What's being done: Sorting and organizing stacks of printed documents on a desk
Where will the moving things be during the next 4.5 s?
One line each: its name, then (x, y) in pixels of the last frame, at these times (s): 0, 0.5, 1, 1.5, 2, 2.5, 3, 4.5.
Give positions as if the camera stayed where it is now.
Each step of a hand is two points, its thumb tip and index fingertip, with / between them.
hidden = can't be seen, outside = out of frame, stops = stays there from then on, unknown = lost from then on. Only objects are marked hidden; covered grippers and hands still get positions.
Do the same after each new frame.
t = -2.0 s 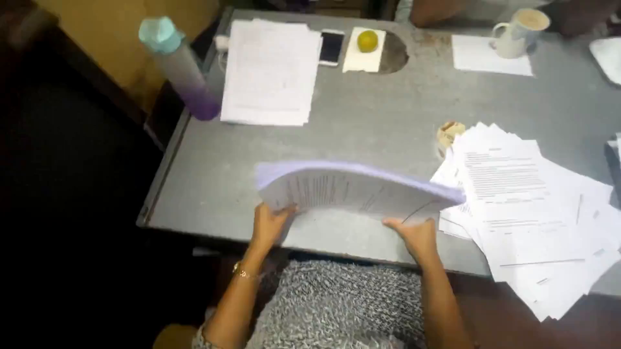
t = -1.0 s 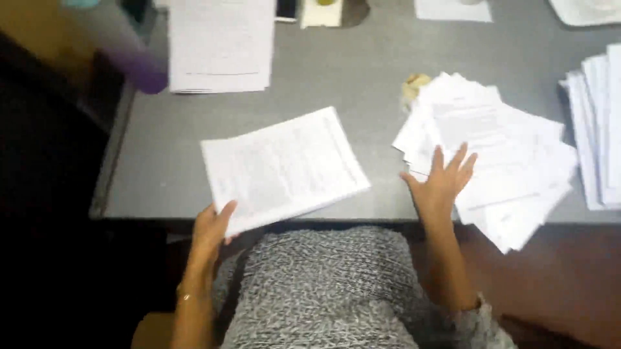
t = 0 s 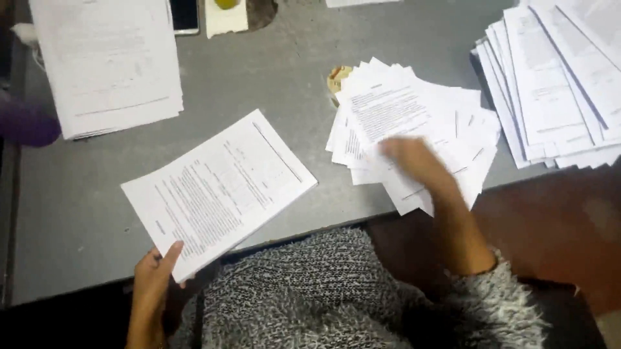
neat stack of printed documents: (219, 192) (227, 182) (234, 186) (233, 186) (225, 189) (217, 192) (223, 190) (256, 205)
wooden block: hidden hidden hidden (411, 80) (394, 140) (394, 140) (394, 130) (156, 232)
left hand: (180, 244)/(183, 245) (185, 234)/(189, 239) (194, 243)/(198, 243) (190, 251)/(197, 252) (189, 254)/(198, 257) (179, 254)/(187, 253) (181, 261)/(190, 264) (207, 282)/(208, 276)
right hand: (384, 144)/(391, 164) (447, 90)/(468, 86) unknown

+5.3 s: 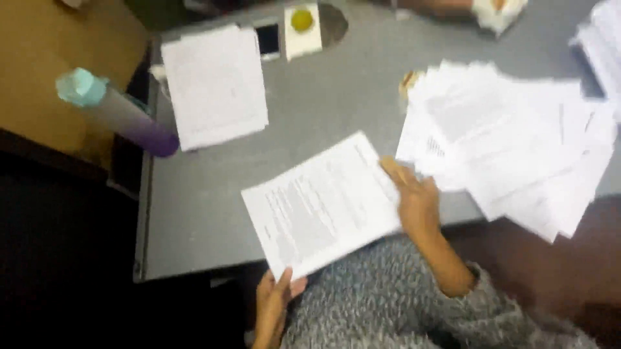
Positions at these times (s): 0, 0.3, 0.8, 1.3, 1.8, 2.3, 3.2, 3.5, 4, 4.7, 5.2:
neat stack of printed documents: (322, 204) (314, 245) (313, 207) (332, 179) (297, 205) (230, 232) (202, 215) (196, 217) stops
thick fanned pile of printed documents: (505, 141) (505, 141) (505, 141) (505, 141) (505, 141) (505, 141) (505, 141) (505, 141) (504, 133) (485, 173) (388, 255)
wooden block: (400, 176) (422, 187) (419, 193) (419, 193) (419, 193) (419, 193) (419, 193) (419, 193) (384, 178) (263, 158) (263, 158)
left hand: (289, 271)/(288, 265) (263, 304)/(270, 288) (243, 261)/(236, 244) (252, 224)/(238, 210) (219, 230)/(208, 215) (211, 296)/(218, 287) (156, 269)/(145, 269) (306, 241)/(312, 226) (425, 224)/(406, 195) (329, 193)/(353, 199) (322, 266)/(316, 243)
right hand: (404, 182)/(385, 164) (440, 226)/(438, 222) (375, 226)/(375, 211) (365, 197)/(396, 216) (334, 250)/(331, 236) (229, 298)/(230, 287) (458, 195)/(480, 153) (472, 202)/(475, 154) (474, 186)/(472, 151) (468, 215)/(450, 186) (538, 254)/(548, 244)

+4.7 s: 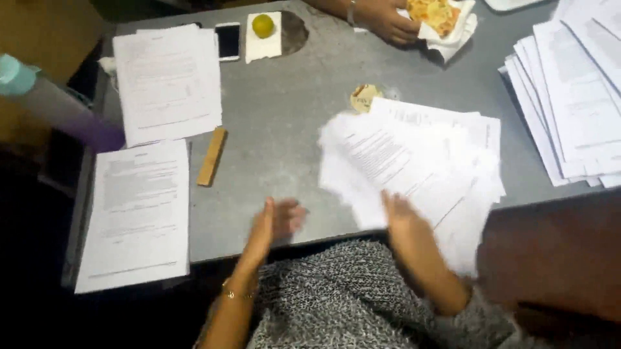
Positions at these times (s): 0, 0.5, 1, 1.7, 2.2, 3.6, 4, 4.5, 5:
thick fanned pile of printed documents: (408, 179) (319, 254) (316, 204) (294, 146) (301, 162) (283, 223) (299, 210) (293, 206) (284, 201)
left hand: (269, 193)/(296, 200) (259, 266)/(258, 243) (260, 241)/(254, 248) (235, 209)/(211, 184) (228, 202)/(215, 190) (230, 245)/(202, 195) (244, 226)/(234, 211) (253, 239)/(237, 226) (246, 233)/(234, 223)
right hand: (397, 218)/(383, 190) (453, 254)/(464, 245) (382, 224)/(392, 225) (376, 181)/(388, 170) (378, 178)/(411, 163) (369, 216)/(402, 143) (359, 206)/(367, 192) (353, 212)/(373, 195) (344, 219)/(365, 228)

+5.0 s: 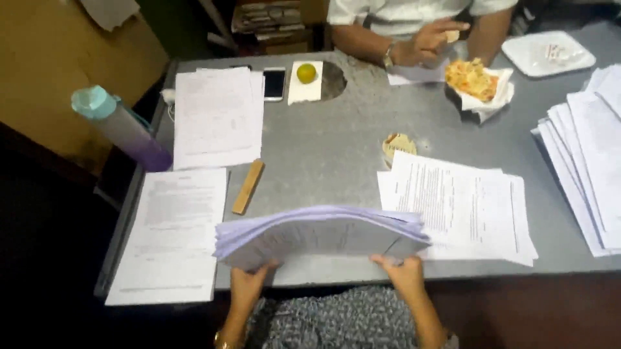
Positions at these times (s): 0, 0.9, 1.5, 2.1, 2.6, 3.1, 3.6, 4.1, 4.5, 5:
thick fanned pile of printed documents: (322, 236) (319, 234) (317, 239) (314, 240) (312, 240) (303, 229) (309, 238) (412, 205) (442, 213) (359, 282)
thin bunch of printed sheets: (456, 207) (456, 207) (456, 207) (456, 207) (456, 207) (456, 207) (456, 207) (456, 207) (438, 266) (463, 282)
left hand: (276, 262)/(265, 250) (271, 264)/(249, 244) (274, 262)/(252, 244) (269, 259)/(260, 250) (264, 257)/(251, 237) (255, 258)/(250, 249) (259, 266)/(254, 259) (353, 231)/(344, 216) (390, 228)/(380, 212) (297, 287)/(292, 265)
right hand: (372, 260)/(393, 272) (369, 261)/(394, 240) (363, 256)/(392, 219) (360, 258)/(381, 238) (366, 251)/(397, 204) (350, 255)/(377, 254) (358, 251)/(367, 233) (484, 230)/(504, 214) (496, 238)/(520, 222) (453, 296)/(423, 292)

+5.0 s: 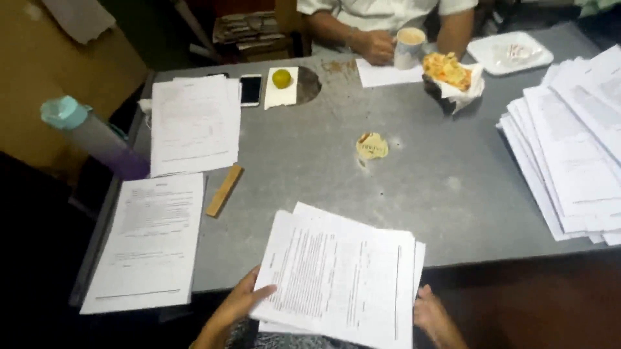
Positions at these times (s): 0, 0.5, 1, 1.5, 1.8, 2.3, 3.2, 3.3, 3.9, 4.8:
thick fanned pile of printed documents: (337, 279) (316, 305) (345, 214) (346, 225) (346, 234) (357, 247) (345, 207) (339, 212) (327, 216) (332, 206)
thin bunch of printed sheets: (418, 267) (387, 288) hidden hidden hidden hidden hidden hidden hidden hidden
left hand: (275, 287)/(272, 266) (252, 302)/(260, 289) (259, 244)/(237, 219) (262, 254)/(230, 207) (263, 262)/(232, 204) (277, 249)/(271, 236) (277, 251)/(268, 231) (283, 249)/(267, 242) (265, 246)/(270, 242) (218, 206)/(223, 201)
right hand: (426, 287)/(399, 285) (379, 315)/(381, 297) (392, 233)/(411, 218) (392, 250)/(404, 205) (387, 245)/(426, 187) (374, 252)/(390, 235) (376, 241)/(396, 235) (364, 238)/(390, 232) (392, 226)/(379, 217) (407, 216)/(421, 204)

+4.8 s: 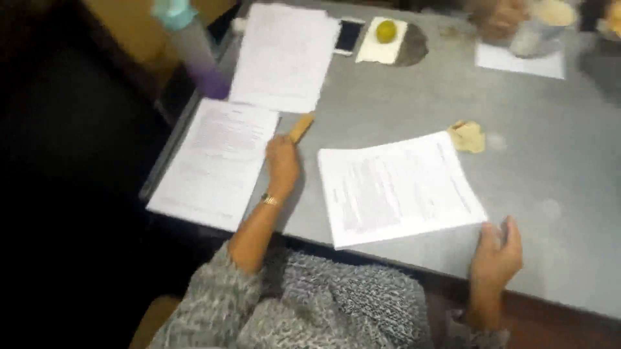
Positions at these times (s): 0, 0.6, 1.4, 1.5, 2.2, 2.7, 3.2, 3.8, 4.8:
thick fanned pile of printed documents: (396, 189) (396, 189) (398, 194) (393, 202) (380, 202) (387, 211) (391, 207) (393, 205) (379, 210)
wooden block: (297, 132) (358, 226) (406, 220) (405, 230) (508, 206) (450, 226) (308, 243) (319, 155) (329, 218)
left hand: (285, 149)/(291, 146) (353, 249)/(354, 236) (343, 244)/(355, 262) (332, 253)/(351, 278) (348, 260)/(350, 255) (344, 264)/(343, 257) (323, 256)/(330, 250) (322, 249)/(329, 247) (319, 253)/(323, 256)
right hand: (489, 228)/(510, 219) (365, 222)/(353, 206) (379, 214)/(387, 203) (378, 225)/(384, 212) (488, 212)/(493, 191) (455, 242)/(450, 211) (329, 252)/(314, 238) (365, 158)/(339, 147) (325, 223)/(321, 202)

